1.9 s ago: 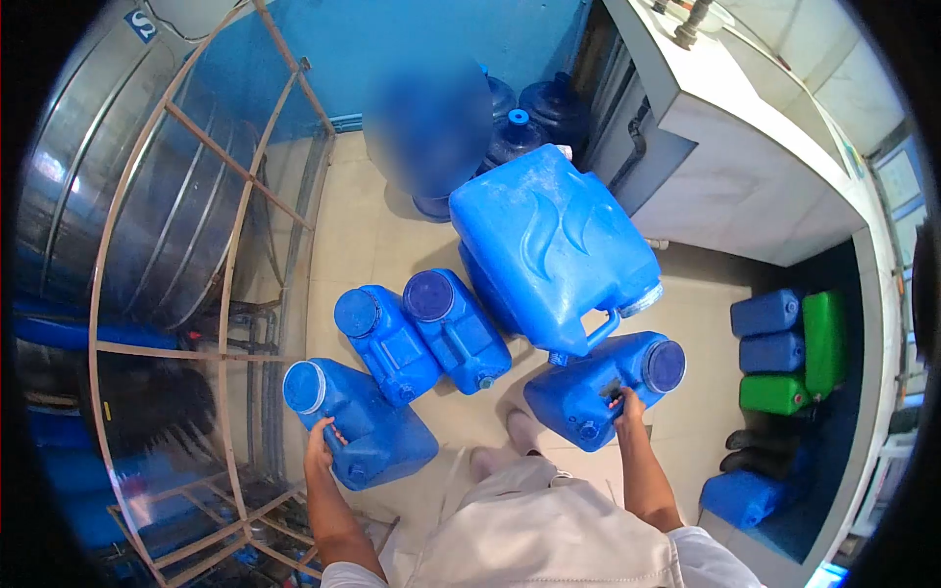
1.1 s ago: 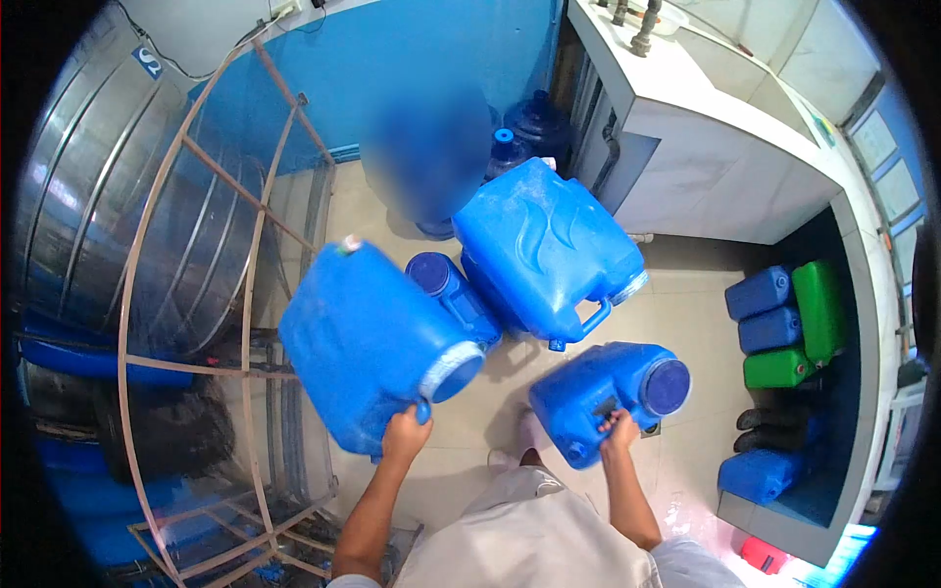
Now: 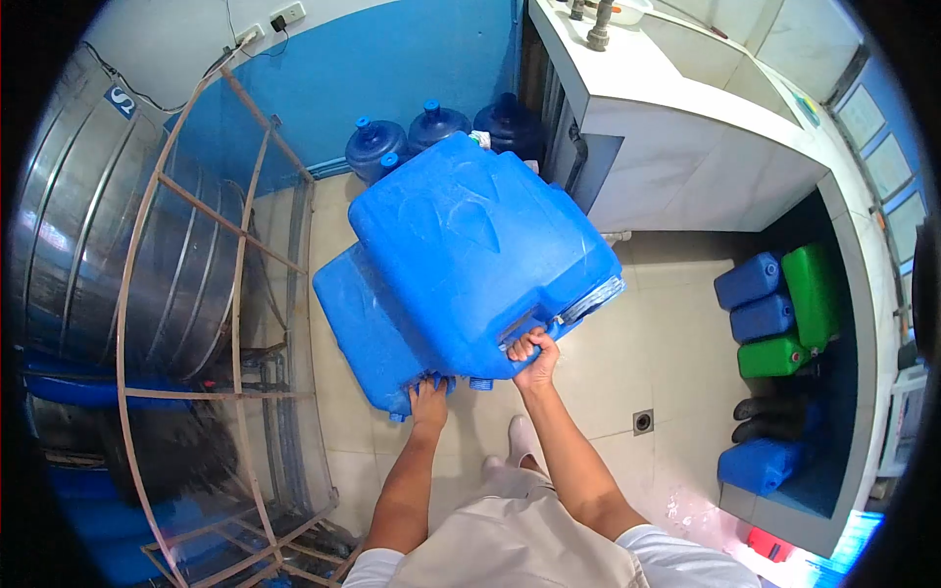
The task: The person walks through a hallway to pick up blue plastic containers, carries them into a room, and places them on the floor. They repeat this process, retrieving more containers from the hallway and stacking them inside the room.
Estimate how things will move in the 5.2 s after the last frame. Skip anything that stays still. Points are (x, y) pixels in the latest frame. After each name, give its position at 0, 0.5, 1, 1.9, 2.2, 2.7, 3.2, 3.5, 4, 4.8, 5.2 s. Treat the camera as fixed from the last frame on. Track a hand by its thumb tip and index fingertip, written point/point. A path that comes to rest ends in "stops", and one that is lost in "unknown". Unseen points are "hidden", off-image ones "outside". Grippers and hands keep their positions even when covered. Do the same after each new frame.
left hand: (440, 392)/(439, 377) (409, 456)/(399, 431) (561, 551)/(562, 541) unknown
right hand: (534, 331)/(537, 332) (629, 459)/(620, 451) outside outside unknown

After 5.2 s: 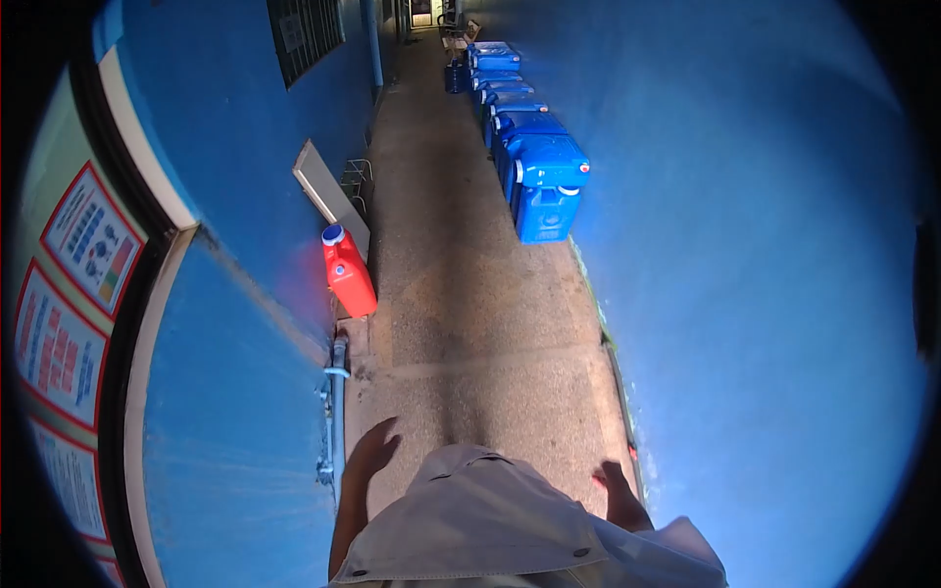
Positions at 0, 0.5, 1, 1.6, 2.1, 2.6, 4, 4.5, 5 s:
blue jerrycan with two embossed droplets: (548, 159) (548, 159) (548, 159) (545, 156) (537, 120) (500, 105) (469, 120) (473, 118) (481, 118)
dark blue jerrycan with white-rimmed cap: (531, 129) (531, 129) (531, 129) (531, 129) (519, 104) (473, 93) hidden hidden hidden
blue jerrycan with red cap: hidden hidden hidden hidden (521, 86) (521, 86) (545, 143) (545, 134) (542, 161)
left hand: (397, 434)/(394, 417) (397, 184)/(398, 179) (464, 122)/(467, 122) (497, 128)/(495, 130) (502, 91)/(503, 92) (474, 86)/(476, 87) (443, 115)/(440, 115) (447, 107)/(444, 108) (453, 107)/(450, 108)
right hand: (602, 455)/(599, 456) (486, 227)/(485, 230) (504, 158)/(502, 161) (517, 144)/(517, 149) (541, 89)/(540, 89) (488, 85)/(483, 89) (543, 140)/(545, 145) (548, 146)/(549, 146) (546, 182)/(551, 186)

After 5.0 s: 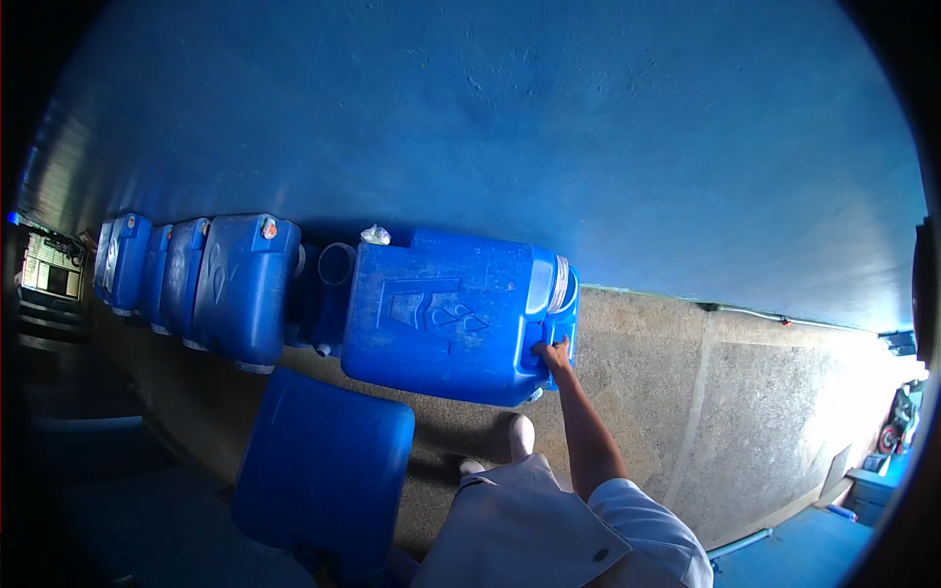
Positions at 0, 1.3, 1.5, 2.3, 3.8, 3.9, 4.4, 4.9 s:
blue jerrycan with two embossed droplets: (326, 470) (789, 538) (848, 506) (849, 365) (877, 404) (885, 399) hidden hidden
dark blue jerrycan with white-rimmed cap: hidden outside (733, 546) (750, 344) (827, 351) (844, 350) (853, 395) (833, 496)
blue jerrycan with red cap: (453, 318) (844, 513) (844, 491) (839, 515) hidden hidden hidden hidden
blue jerrycan with sky-blue cap: (565, 316) (727, 563) (714, 551) (705, 579) hidden hidden hidden hidden
left hand: (301, 537)/(290, 527) (738, 578)/(750, 563) (810, 530)/(821, 506) (810, 340)/(805, 332) (868, 390)/(864, 390) (872, 397)/(869, 397) (851, 482)/(832, 491) (810, 573)/(800, 573)
right hand: (545, 345)/(551, 336) (790, 573)/(792, 563) (795, 575)/(798, 564) (776, 586)/(776, 583) (795, 567)/(803, 555) (795, 539)/(802, 529) (862, 383)/(856, 398) (808, 536)/(803, 543)

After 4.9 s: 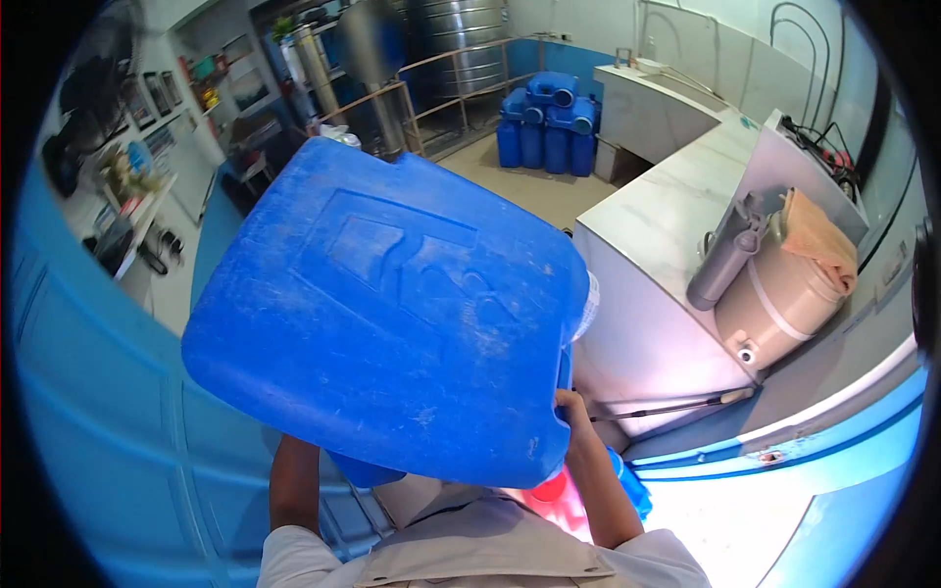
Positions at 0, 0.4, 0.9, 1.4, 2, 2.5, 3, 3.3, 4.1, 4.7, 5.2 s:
blue jerrycan with two embossed droplets: hidden hidden (382, 175) (463, 140) (521, 146) (525, 151) (535, 150) (535, 150) (535, 150) hidden hidden
dark blue jerrycan with white-rimmed cap: (365, 469) (328, 331) (363, 199) (414, 128) (488, 121) (497, 127) (517, 127) (514, 138) (512, 100) hidden hidden
blue jerrycan with red cap: (390, 316) (391, 214) (473, 150) (549, 150) (560, 161) (559, 158) (559, 158) (559, 158) (559, 158) hidden hidden
blue jerrycan with sky-blue cap: hidden (445, 147) (500, 78) (558, 86) (578, 108) (568, 112) (573, 113) (577, 118) (566, 109) hidden hidden
left hand: (325, 369)/(326, 370) (330, 242)/(330, 246) (383, 164)/(381, 169) (439, 126)/(436, 128) (508, 137)/(501, 132) (520, 139)/(510, 137) (524, 131)/(516, 130) (511, 137)/(508, 136) (543, 125)/(552, 123) (464, 205)/(469, 216) (317, 345)/(323, 364)
right hand: (550, 401)/(536, 395) (471, 232)/(469, 228) (520, 132)/(519, 132) (562, 129)/(564, 132) (563, 142)/(571, 142) (573, 143)/(581, 144) (581, 139)/(586, 140) (587, 143)/(593, 143) (541, 162)/(547, 169) (328, 243)/(330, 250) (288, 351)/(290, 352)

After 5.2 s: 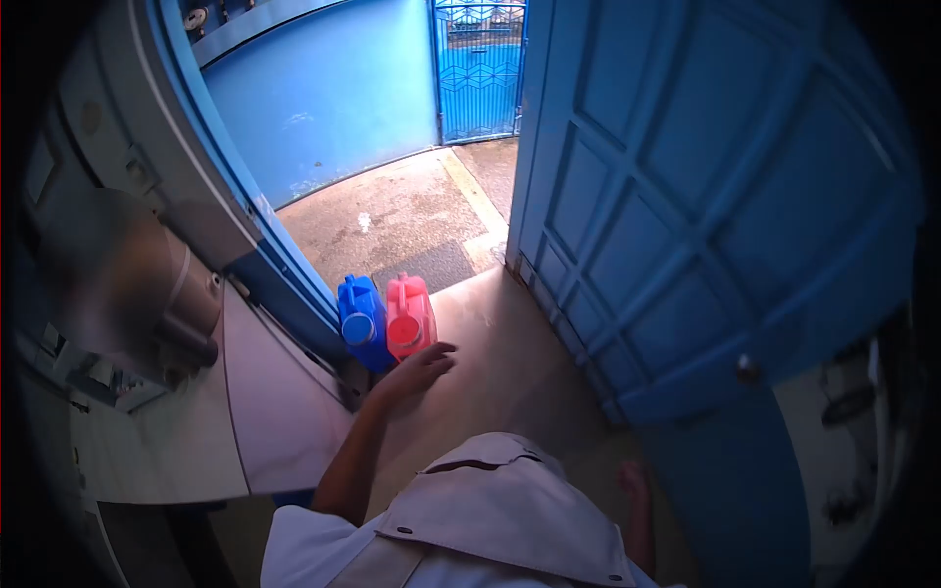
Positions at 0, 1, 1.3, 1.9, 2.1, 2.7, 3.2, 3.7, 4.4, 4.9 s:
left hand: (452, 358)/(455, 349) (334, 153)/(329, 157) (301, 160)/(296, 164) (248, 207)/(241, 213) (205, 198)/(196, 201) (199, 267)/(203, 273) (120, 299)/(121, 298) (115, 315)/(116, 314) (78, 320)/(79, 321) (90, 308)/(89, 309)
right hand: (622, 456)/(621, 457) (443, 143)/(443, 147) (472, 157)/(473, 162) (265, 156)/(262, 159) (223, 167)/(220, 166) (171, 212)/(172, 215) (163, 236)/(165, 237) (112, 272)/(113, 273) (106, 286)/(108, 287) (98, 306)/(101, 305)

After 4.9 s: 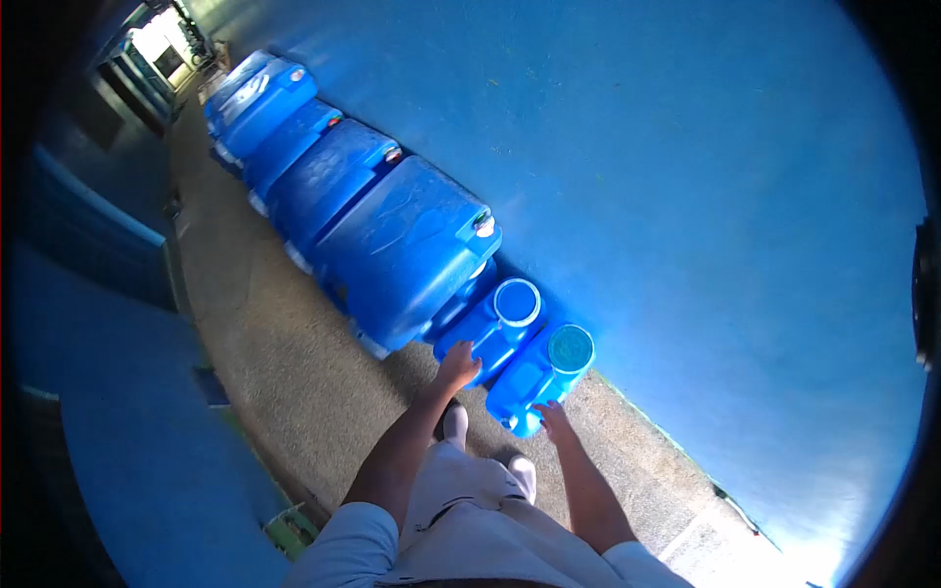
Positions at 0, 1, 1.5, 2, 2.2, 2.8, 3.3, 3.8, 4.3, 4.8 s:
blue jerrycan with green cap and round logo: (538, 379) (522, 479) (346, 447) (286, 372) (292, 370) (305, 359) (304, 345) (292, 345) (282, 333) (295, 335)
blue jerrycan with white-rimmed blue cap: (488, 332) (412, 438) (235, 425) (202, 390) (208, 393) (221, 376) (226, 356) (218, 353) stops
blue jerrycan with teal cap and droplet pattern: (407, 253) (407, 253) (407, 253) (399, 255) (366, 248) (447, 347) (494, 330) (483, 328) stops
blue jerrycan with honeycomb pattern: (332, 184) (332, 184) (332, 184) (332, 184) (332, 184) (332, 184) (332, 184) (332, 184) (294, 180) (409, 356)
left hand: (479, 356)/(471, 339) (418, 480)/(431, 466) (258, 452)/(265, 435) (219, 390)/(212, 369) (224, 390)/(221, 371) (234, 364)/(233, 352) (247, 347)/(245, 334) (230, 353)/(233, 339) (221, 343)/(220, 331) (226, 342)/(227, 328)
right hand: (533, 402)/(545, 397) (425, 497)/(438, 477) (236, 440)/(242, 437) (334, 287)/(340, 291) (316, 264)/(319, 262) (423, 335)/(422, 341) (486, 321)/(500, 326) (256, 248)/(258, 248) (248, 182)/(249, 184) (364, 327)/(366, 329)

